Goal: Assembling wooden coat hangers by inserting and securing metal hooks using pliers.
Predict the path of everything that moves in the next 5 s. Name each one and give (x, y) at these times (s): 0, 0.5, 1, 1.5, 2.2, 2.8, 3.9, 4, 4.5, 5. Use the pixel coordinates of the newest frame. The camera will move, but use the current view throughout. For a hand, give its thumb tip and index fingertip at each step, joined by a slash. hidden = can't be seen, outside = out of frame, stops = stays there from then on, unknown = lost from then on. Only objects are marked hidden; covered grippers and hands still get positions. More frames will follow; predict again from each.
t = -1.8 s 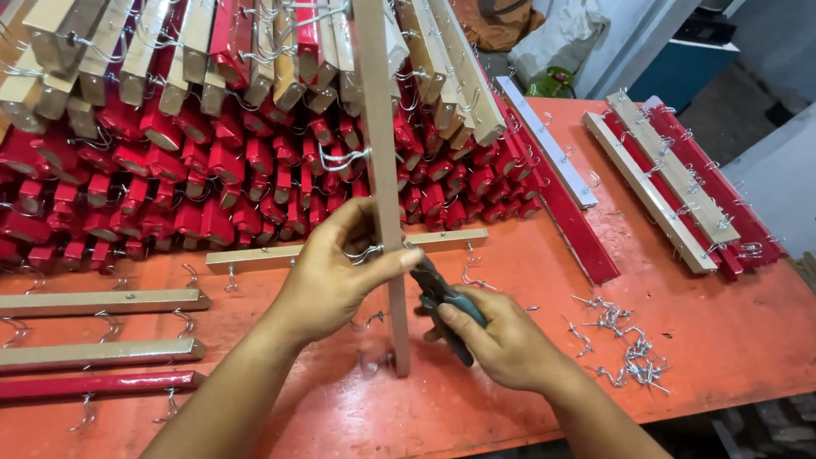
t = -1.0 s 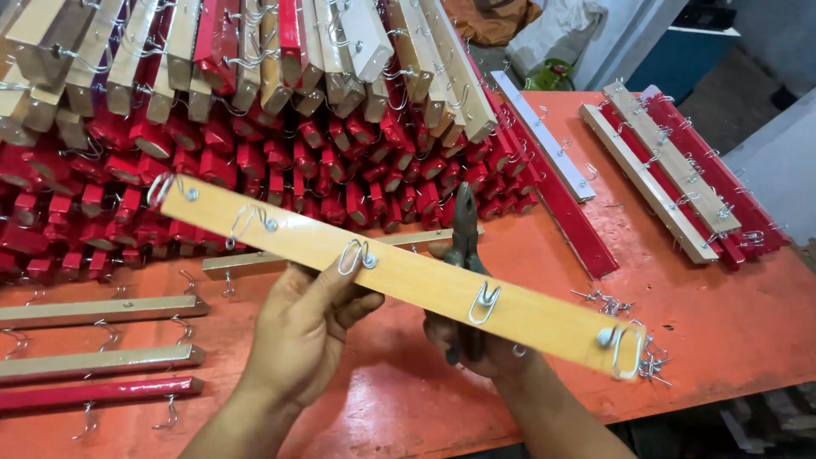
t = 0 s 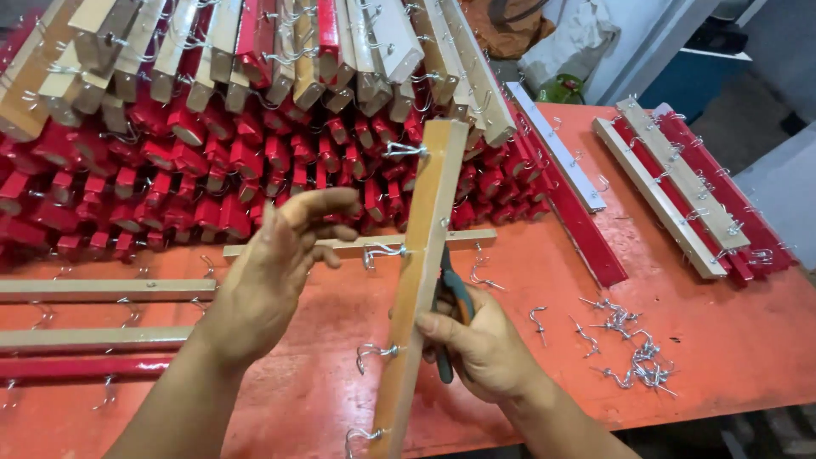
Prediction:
wooden hanger bar with metal hooks: (416, 293) (378, 325) (362, 339) (366, 344) (375, 341) (356, 339) (381, 361) (381, 360) (371, 354) (386, 363)
pliers with dark teal handles: (450, 300) (410, 324) (398, 332) (449, 341) (449, 323) (397, 363) (415, 374) (415, 372) (402, 373) (490, 301)
left hand: (271, 214)/(348, 199) (313, 208)/(381, 228) (336, 235)/(369, 268) (361, 267)/(377, 253) (385, 271)/(389, 263) (356, 259)/(366, 247) (362, 128)/(410, 202) (364, 122)/(404, 204) (392, 187)/(372, 225) (410, 216)/(395, 232)
right hand: (419, 319)/(412, 309) (383, 364)/(385, 343) (369, 375)/(376, 359) (458, 349)/(459, 371) (457, 335)/(474, 360) (406, 336)/(407, 404) (393, 426)/(382, 382) (393, 423)/(383, 384) (377, 433)/(367, 384) (503, 312)/(498, 333)

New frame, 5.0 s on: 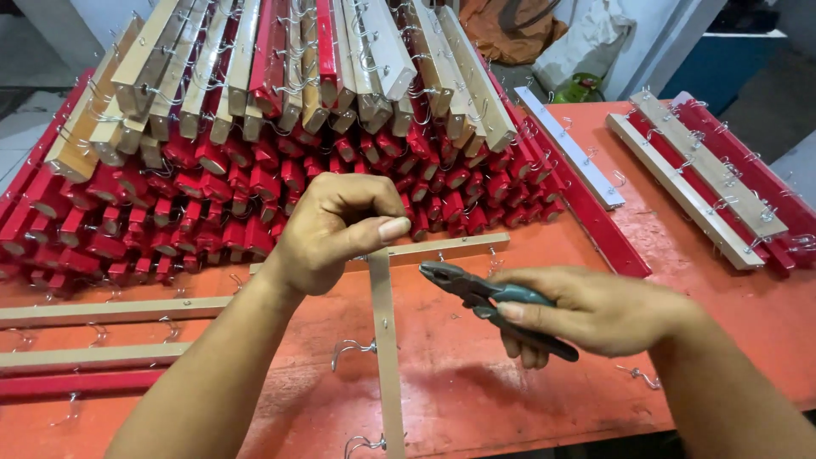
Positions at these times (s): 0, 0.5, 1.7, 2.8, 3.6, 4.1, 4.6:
wooden hanger bar with metal hooks: (388, 363) (400, 357) (358, 349) (380, 288) (440, 239) (408, 245) (417, 232)
pliers with dark teal handles: (491, 302) (482, 274) (409, 373) (462, 278) (514, 236) (481, 256) (482, 229)
wooden hanger bar with metal hooks: (398, 254) (398, 254) (398, 254) (398, 254) (371, 259) (367, 279) (362, 290)
left hand: (402, 224)/(391, 240) (422, 224)/(412, 240) (295, 157)/(339, 208) (297, 271)/(299, 266) (356, 284)/(351, 269) (368, 289)/(363, 278) (374, 301)/(361, 300)
right hand: (503, 311)/(501, 334) (495, 281)/(443, 268) (381, 445)/(395, 391) (482, 295)/(463, 271) (520, 248)/(510, 224) (495, 272)/(481, 245) (457, 264)/(477, 264)

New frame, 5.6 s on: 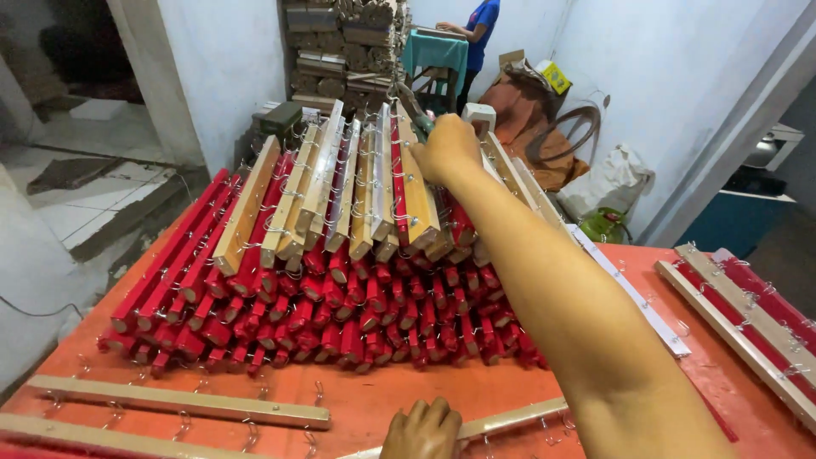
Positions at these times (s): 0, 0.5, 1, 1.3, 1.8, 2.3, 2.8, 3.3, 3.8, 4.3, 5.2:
wooden hanger bar with metal hooks: (416, 179) (422, 209) stops
pliers with dark teal handles: (418, 115) (520, 220) (670, 377) outside outside outside stops
wooden hanger bar with metal hooks: (459, 432) (469, 426) (479, 422) (497, 412) (503, 435) (568, 455) (549, 453) (515, 455) stops
left hand: (473, 437)/(447, 424) (463, 436)/(452, 427) (464, 438)/(456, 428) (467, 439)/(454, 443) outside/(461, 452) outside (540, 435)/(547, 433) (514, 435)/(516, 441) (510, 440)/(502, 444) (512, 436)/(513, 446) (515, 441)/(515, 454)
right hand: (411, 146)/(434, 146) (436, 105)/(454, 87) (665, 393)/(642, 391) outside outside/(568, 435) (582, 407)/(561, 417) (567, 423)/(543, 416) (561, 414)/(562, 401) (538, 399)/(544, 417) (558, 407)/(556, 403) (557, 410)/(565, 412)

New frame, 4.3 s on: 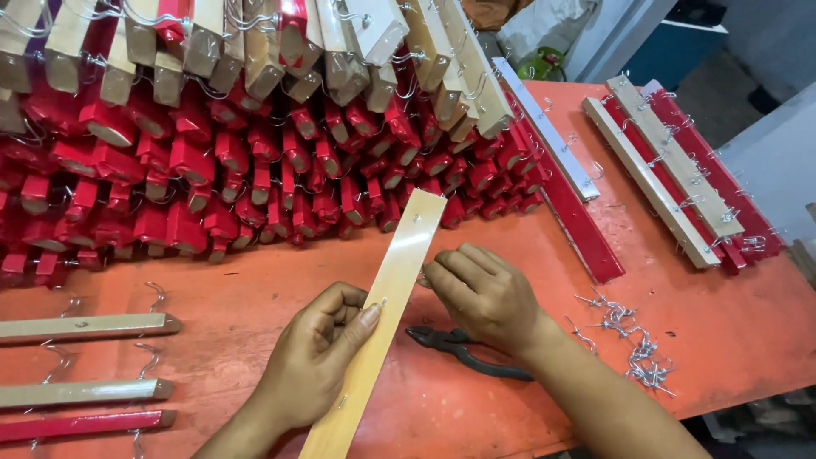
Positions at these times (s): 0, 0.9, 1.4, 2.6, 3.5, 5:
wooden hanger bar with metal hooks: (374, 326) (376, 330) (371, 326) (367, 331) (372, 325) (281, 257)
left hand: (377, 312)/(381, 322) (381, 318)/(382, 330) (374, 311)/(376, 322) (371, 312)/(377, 323) (376, 315)/(376, 318) (215, 181)/(223, 161)
right hand: (433, 274)/(432, 270) (430, 278)/(442, 278) (433, 278)/(433, 272) (433, 281)/(430, 272) (427, 267)/(424, 281) (367, 397)/(378, 375)

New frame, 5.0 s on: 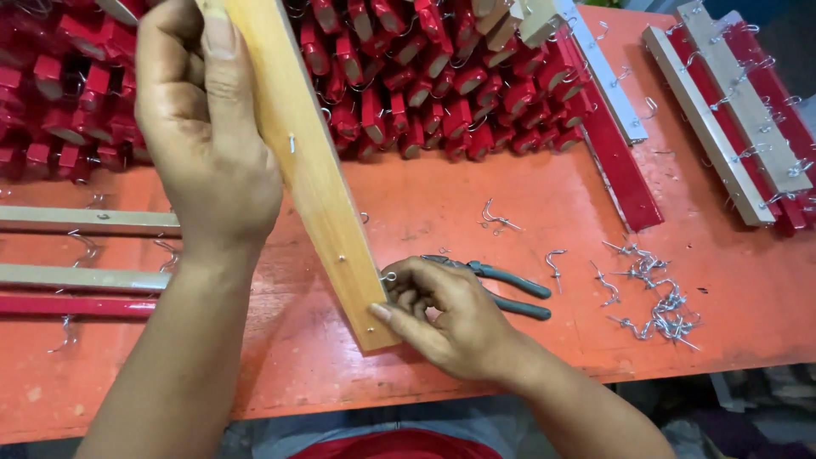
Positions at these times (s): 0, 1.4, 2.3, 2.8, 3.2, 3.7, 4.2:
wooden hanger bar with metal hooks: (291, 140) (179, 37) (205, 63) (214, 83) (219, 79) (246, 84) (225, 86)
left hand: (215, 30)/(228, 15) (218, 139)/(243, 147) (232, 160)/(242, 158) (217, 144)/(244, 154) (228, 146)/(247, 150) (248, 154)/(258, 153) (220, 137)/(245, 157)
right hand: (376, 310)/(389, 292) (355, 258)/(349, 249) (347, 249)/(363, 275) (363, 263)/(350, 259) (350, 256)/(348, 251) (344, 245)/(369, 271) (359, 263)/(348, 262)

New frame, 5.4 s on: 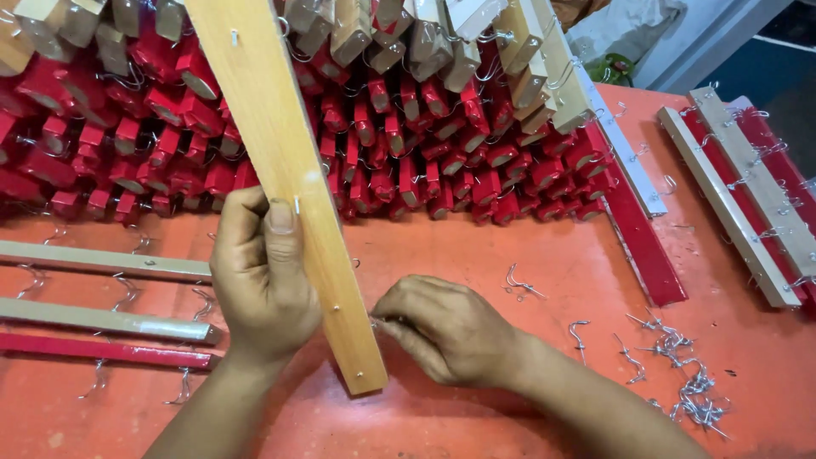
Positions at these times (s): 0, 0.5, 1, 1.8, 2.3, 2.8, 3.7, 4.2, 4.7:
wooden hanger bar with metal hooks: (287, 159) (288, 167) (282, 160) (292, 167) (292, 174) (307, 175) outside outside outside
left hand: (278, 210)/(294, 215) (278, 207)/(295, 219) (270, 205)/(289, 218) (279, 208)/(298, 224) (283, 209)/(301, 223) (300, 221)/(324, 237) (556, 98)/(557, 18) (534, 121)/(545, 49) (559, 130)/(559, 55)
right hand: (383, 325)/(377, 319) (379, 325)/(379, 333) (389, 319)/(390, 319) (392, 333)/(386, 316) (387, 335)/(385, 332) (385, 352)/(409, 319) (641, 28)/(665, 40) (552, 10)/(568, 20) (533, 4)/(562, 21)

